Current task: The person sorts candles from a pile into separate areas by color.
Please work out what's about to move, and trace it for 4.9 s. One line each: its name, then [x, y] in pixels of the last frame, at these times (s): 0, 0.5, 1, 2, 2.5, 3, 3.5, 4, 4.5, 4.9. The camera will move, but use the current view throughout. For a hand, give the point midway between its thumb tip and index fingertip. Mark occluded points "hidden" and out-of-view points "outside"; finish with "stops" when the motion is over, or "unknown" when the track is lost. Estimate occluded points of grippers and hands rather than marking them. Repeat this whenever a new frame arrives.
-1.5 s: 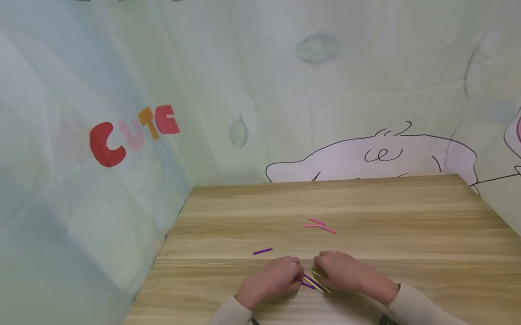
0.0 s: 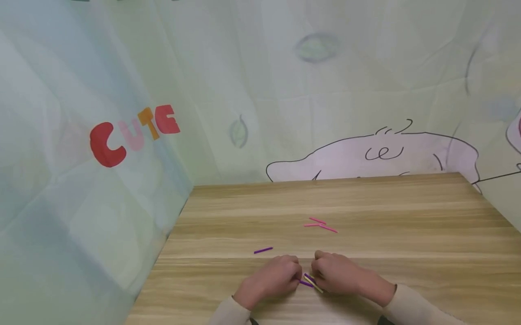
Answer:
purple candle: [305, 283] [299, 280] [292, 275] [270, 261] [266, 257] stops
left hand: [288, 279] [283, 277] [275, 272] [254, 260] [250, 257] stops

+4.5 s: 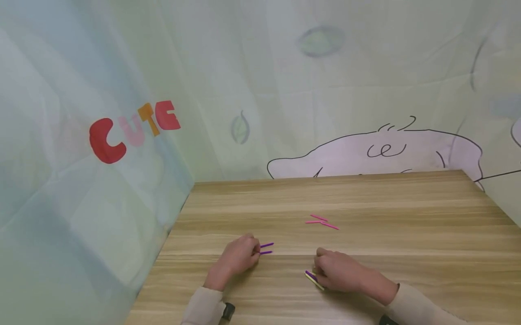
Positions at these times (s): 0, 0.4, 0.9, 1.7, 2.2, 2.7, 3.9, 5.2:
left hand: [248, 253] [249, 253] [249, 254] [259, 255] [265, 255] [271, 257] [286, 261] [294, 269]

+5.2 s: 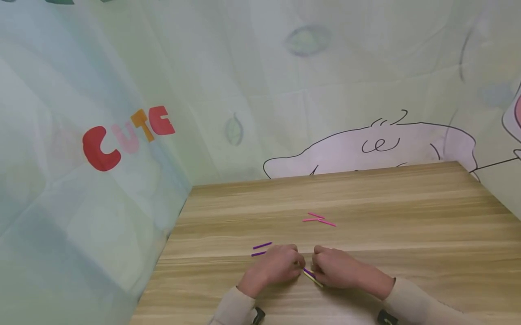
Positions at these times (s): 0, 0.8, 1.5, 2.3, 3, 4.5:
yellow candle: hidden hidden hidden hidden [315, 269] [342, 257]
right hand: [306, 273] [306, 272] [306, 273] [308, 272] [310, 268] [335, 258]

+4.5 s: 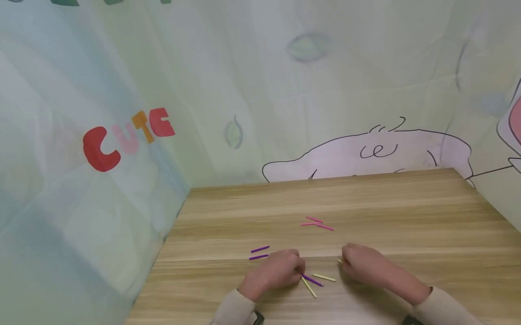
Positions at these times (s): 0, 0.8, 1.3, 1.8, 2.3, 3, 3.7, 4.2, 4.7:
yellow candle: [340, 261] [356, 258] [358, 259] [357, 259] [364, 263] stops
right hand: [333, 262] [347, 257] [350, 257] [348, 257] [342, 254] [329, 262] [314, 276] stops

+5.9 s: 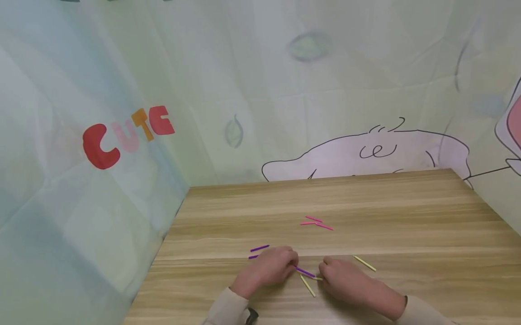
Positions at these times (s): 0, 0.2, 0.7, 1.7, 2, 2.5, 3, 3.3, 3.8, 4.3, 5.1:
purple candle: [304, 272] [301, 270] [294, 268] [281, 265] [278, 264] [273, 261] [270, 262] [268, 262] [265, 260] [263, 260] [260, 262]
left hand: [285, 266] [281, 265] [274, 263] [262, 261] [259, 262] [254, 259] [252, 261] [248, 261] [246, 261] [245, 261] [251, 258]

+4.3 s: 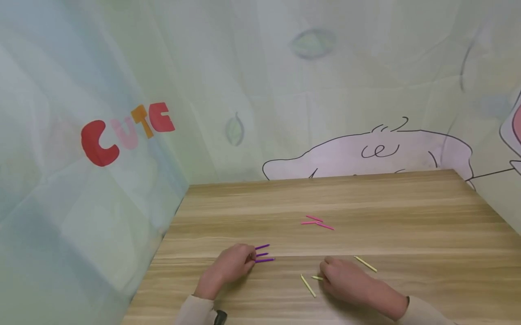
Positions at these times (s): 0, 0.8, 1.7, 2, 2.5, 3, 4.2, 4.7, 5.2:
yellow candle: [318, 278] [318, 278] [318, 278] [318, 278] [318, 278] [318, 278] [321, 276] [328, 272] [331, 270]
left hand: [246, 260] [251, 258] [273, 258] [281, 262] [290, 271] [296, 278] [295, 281] stops
right hand: [314, 277] [314, 277] [314, 277] [313, 278] [314, 277] [314, 277] [319, 276] [324, 272] [329, 270]

